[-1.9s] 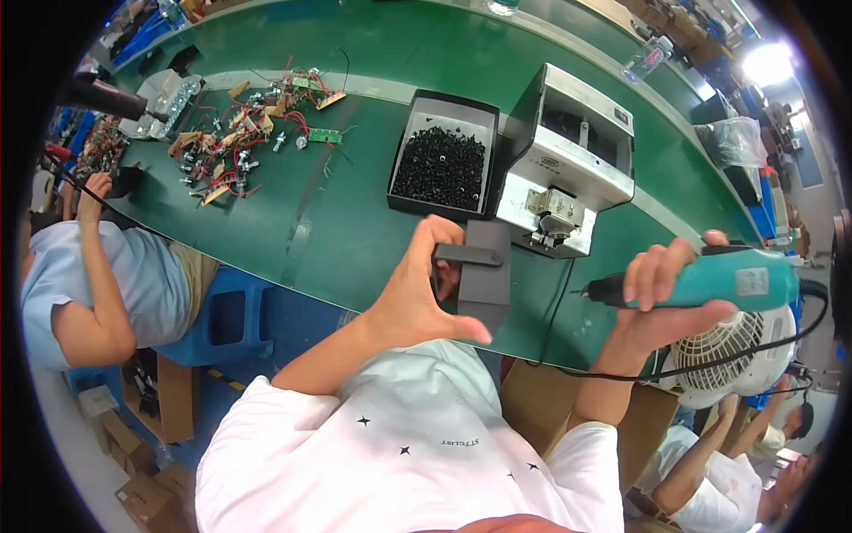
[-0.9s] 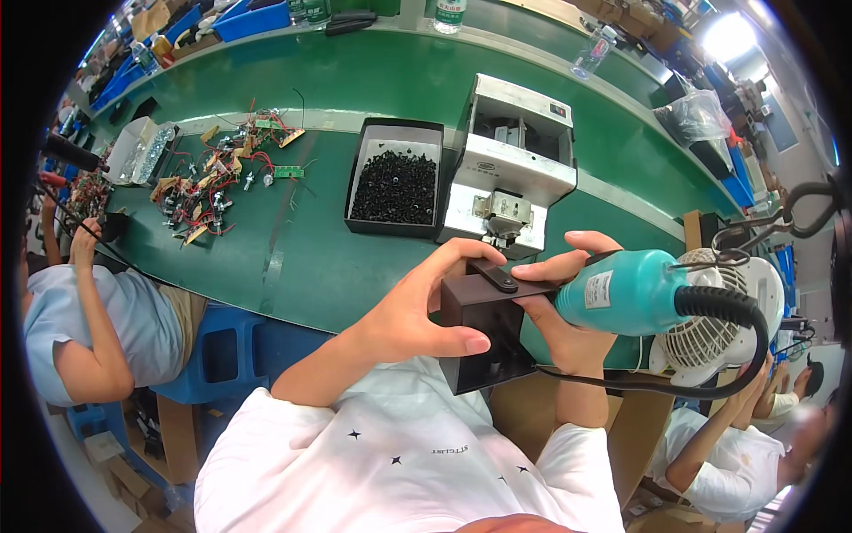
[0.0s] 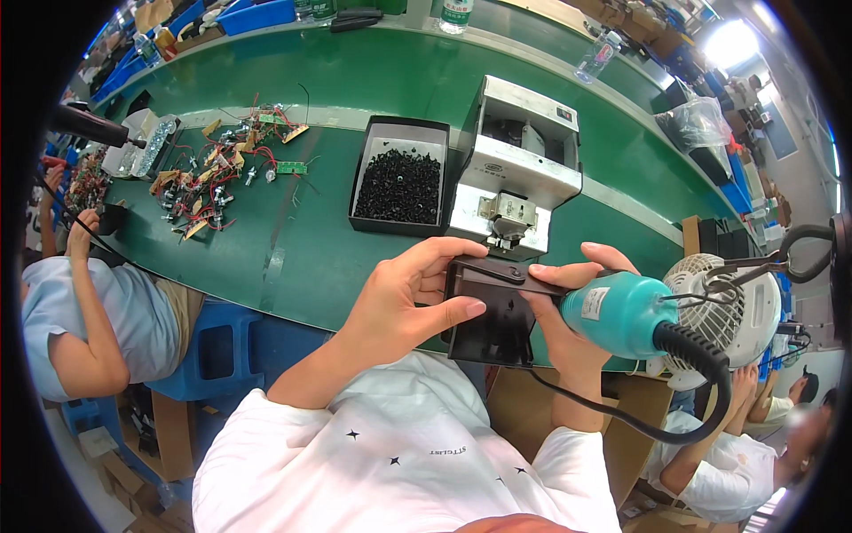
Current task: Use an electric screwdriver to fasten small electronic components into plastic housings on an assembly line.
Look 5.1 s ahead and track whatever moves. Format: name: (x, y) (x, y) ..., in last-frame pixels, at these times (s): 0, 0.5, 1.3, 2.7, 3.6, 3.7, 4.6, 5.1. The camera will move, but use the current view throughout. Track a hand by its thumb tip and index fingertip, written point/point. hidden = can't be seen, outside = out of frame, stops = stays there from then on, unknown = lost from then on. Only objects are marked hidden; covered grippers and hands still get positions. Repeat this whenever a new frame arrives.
teal electric screwdriver: (615, 313) (657, 279) (639, 318) stops
black plastic housing with bracket: (490, 310) (374, 67) (195, 82) stops
black plastic housing with bracket: hidden hidden hidden (574, 125) (578, 123) (580, 126) (583, 147) (577, 139)
left hand: (477, 319)/(483, 254) (353, 35)/(349, 37) (439, 357)/(426, 334) (550, 113)/(543, 103) (542, 110)/(533, 111) (544, 118)/(533, 118) (558, 148)/(530, 152) (553, 154)/(535, 170)
right hand: (527, 291)/(583, 243) (643, 304)/(643, 216) (651, 162)/(663, 162) (580, 168)/(581, 100) (543, 190)/(561, 155) (548, 192)/(565, 161) (547, 210)/(567, 186) (539, 199)/(560, 177)

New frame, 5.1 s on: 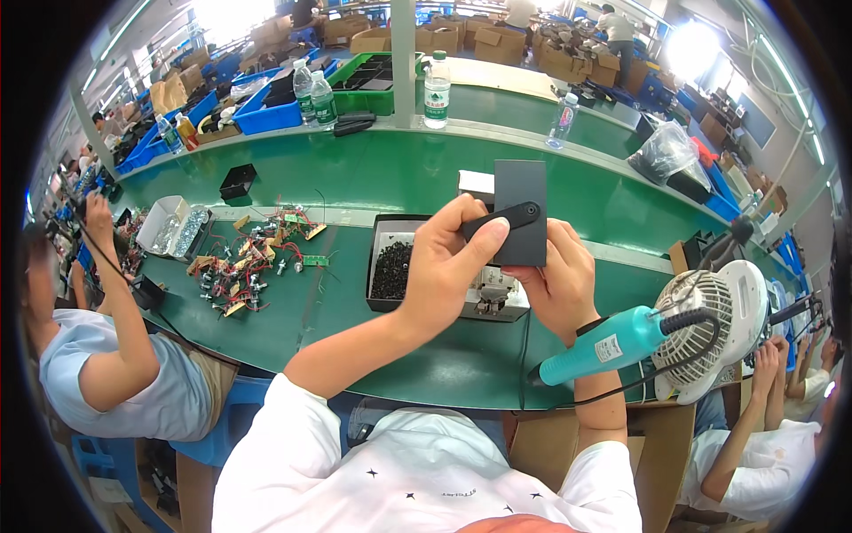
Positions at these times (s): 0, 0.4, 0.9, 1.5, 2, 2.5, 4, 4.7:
teal electric screwdriver: (600, 348) (600, 348) (605, 268) (549, 250) (557, 269) (541, 264) (549, 280) (549, 280)
black plastic housing with bracket: (518, 213) (516, 240) (461, 337) (457, 336) (452, 335) (449, 334) (361, 183) (291, 172)
black plastic housing with bracket: hidden hidden hidden hidden hidden hidden (624, 207) (556, 253)
left hand: (498, 230)/(487, 244) (485, 224)/(478, 241) (452, 354)/(441, 362) (458, 357)/(446, 365) (459, 355)/(445, 363) (461, 354)/(447, 362) (349, 151)/(341, 144) (516, 197)/(528, 176)
right hand: (503, 265)/(514, 245) (513, 294)/(508, 269) (598, 289)/(562, 243) (550, 263)/(526, 215) (600, 295)/(531, 220) (565, 297)/(506, 235) (608, 203)/(633, 198) (553, 212)/(554, 205)

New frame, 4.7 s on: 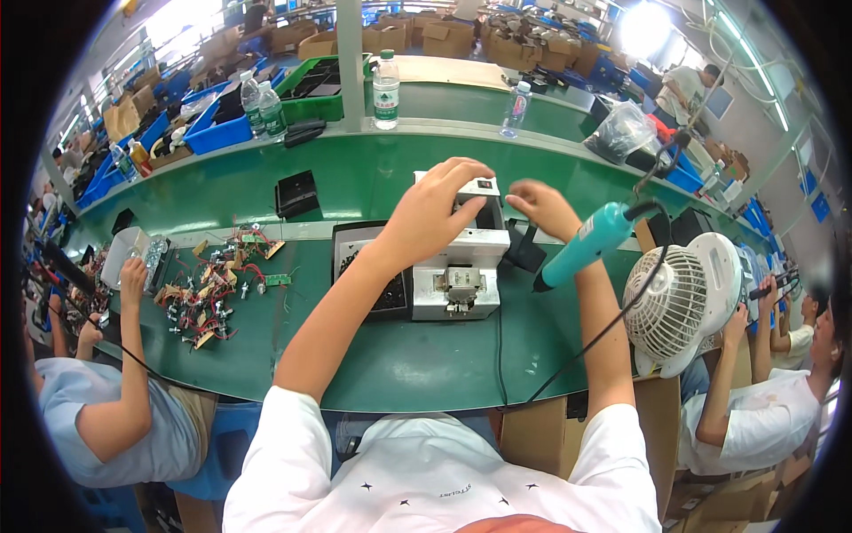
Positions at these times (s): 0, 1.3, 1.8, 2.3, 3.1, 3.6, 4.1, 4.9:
teal electric screwdriver: (586, 245) (586, 245) (586, 245) (586, 245) (571, 287) (564, 302) (586, 313) (607, 320)
black plastic housing with bracket: (523, 247) (456, 148) (482, 181) (441, 205) (418, 354) (423, 356) stops
left hand: (476, 193)/(487, 170) (467, 185)/(454, 128) (434, 167)/(436, 134) (412, 198)/(400, 207) (395, 377)/(387, 374) (439, 332)/(438, 327) (457, 307)/(453, 308) (474, 361)/(490, 349)
right hand: (515, 202)/(516, 195) (532, 168)/(517, 136) (483, 213)/(477, 169) (500, 216)/(485, 186) (603, 303)/(559, 241) (567, 324)/(533, 273) (586, 338)/(553, 287) (655, 338)/(616, 278)

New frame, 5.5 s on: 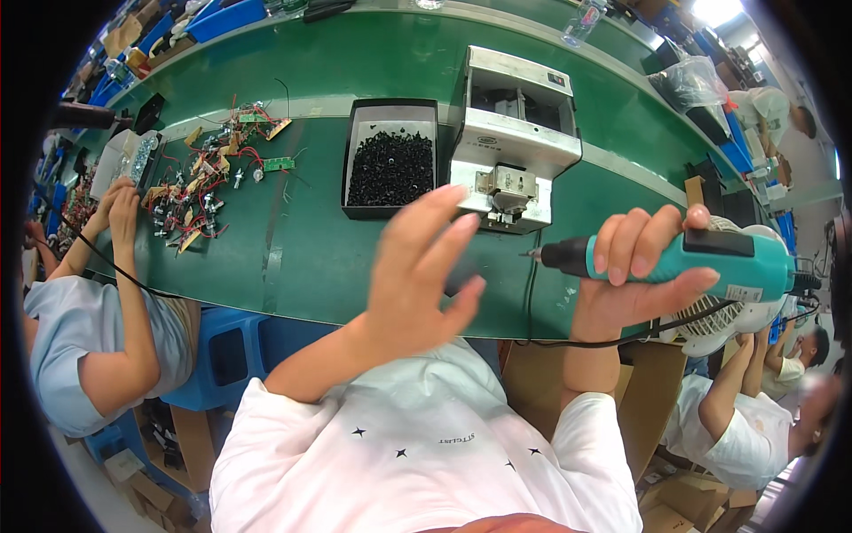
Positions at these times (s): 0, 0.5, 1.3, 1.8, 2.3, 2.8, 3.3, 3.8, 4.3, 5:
teal electric screwdriver: (686, 261) (627, 170) (616, 201) (625, 242) (621, 241) (594, 189) (637, 246) (699, 223) (706, 253) (680, 271)
black plastic housing with bracket: (462, 270) (446, 259) (448, 258) (439, 253) (410, 265) (412, 264) (401, 259) (171, 100) stops
left hand: (466, 265)/(472, 211) (428, 277)/(417, 277) (443, 268)/(433, 267) (471, 275)/(464, 267) (489, 285)/(459, 218) (475, 289)/(451, 215) (461, 287)/(429, 228) (331, 15)/(319, 4) (524, 273)/(528, 259) (575, 333)/(592, 284)
right hand: (724, 295)/(700, 210) (607, 163)/(593, 122) (660, 236)/(575, 143) (684, 293)/(611, 159) (664, 299)/(598, 167) (574, 213)/(512, 155) (617, 316)/(568, 208) (740, 243)/(689, 173) (754, 275)/(721, 199) (695, 312)/(657, 239)

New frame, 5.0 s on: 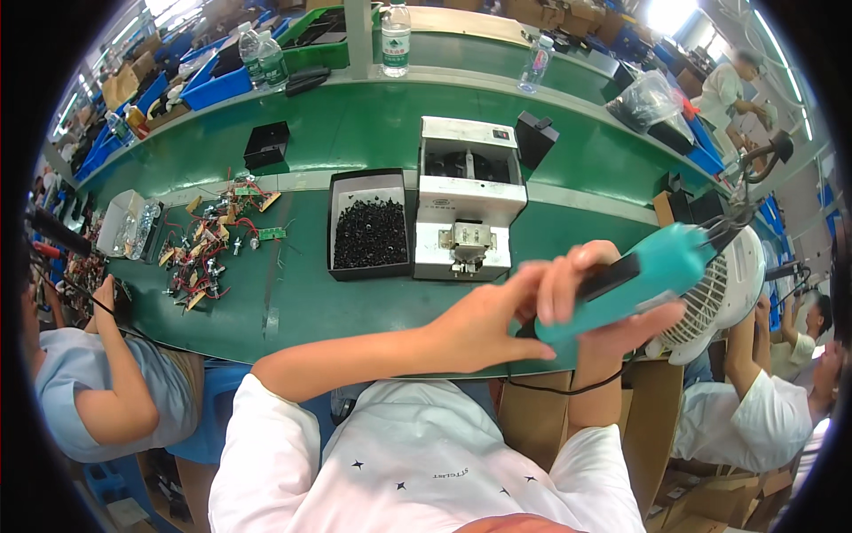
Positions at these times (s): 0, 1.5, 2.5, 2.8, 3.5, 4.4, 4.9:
teal electric screwdriver: (623, 284) (596, 337) (596, 337) (595, 257) (546, 199) (556, 200) (539, 193)
black plastic housing with bracket: (535, 139) (412, 188) (414, 242) (421, 317) (430, 311) stops
left hand: (542, 360)/(552, 313) (403, 222)/(407, 213) (408, 278)/(404, 280) (411, 341)/(404, 342) (427, 328)/(414, 332) stops
right hand: (641, 317)/(586, 259) (439, 233)/(447, 219) (516, 238)/(496, 222) (568, 289)/(546, 234) (500, 214)/(508, 172) (556, 192)/(529, 150) (525, 183)/(508, 153)

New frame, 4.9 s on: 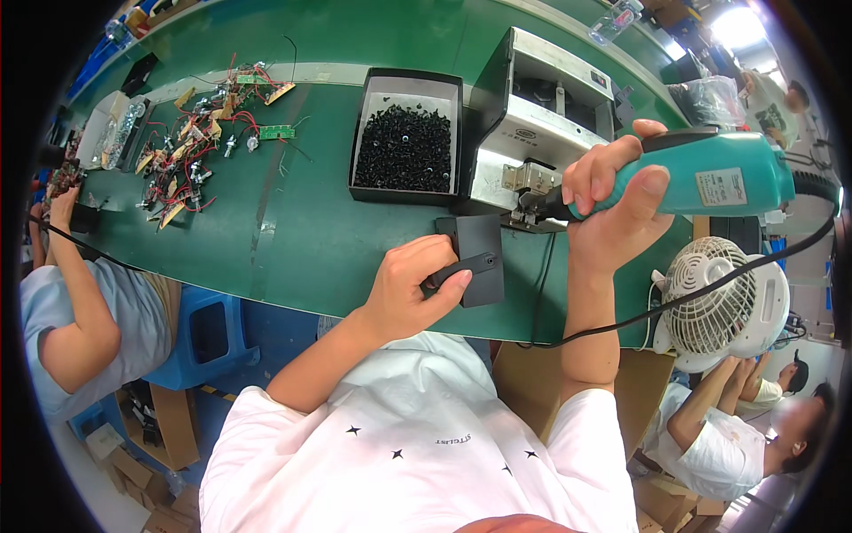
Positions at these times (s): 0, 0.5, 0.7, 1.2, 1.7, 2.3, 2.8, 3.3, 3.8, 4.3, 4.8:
teal electric screwdriver: (672, 180) (692, 243) (684, 230) (673, 229) (730, 225) (663, 285) (660, 287) (569, 193) (651, 253) (655, 256) (666, 255)
black plastic housing with bracket: (475, 260) (475, 257) (476, 258) (472, 256) (369, 204) (256, 32) stops
black plastic housing with bracket: (623, 107) (623, 107) (623, 107) (623, 107) (623, 107) (623, 107) outside (388, 205) (515, 184) (472, 180) (497, 173)
left hand: (461, 277)/(446, 280) (461, 276)/(452, 276) (462, 275)/(453, 275) (476, 290)/(458, 264) (323, 172)/(329, 132) (470, 16)/outside outside (378, 233)/(383, 153) (472, 199)/(467, 157) (413, 157)/(434, 170) (485, 250)/(490, 235)
right hand: (663, 162)/(628, 111) (723, 265)/(671, 148) (691, 244)/(631, 146) (642, 252)/(582, 161) (774, 230)/(763, 186) (623, 314)/(623, 238) (605, 308)/(625, 258) (491, 261)/(516, 194) (537, 287)/(566, 225) (551, 263)/(588, 200) (547, 248)/(578, 203)

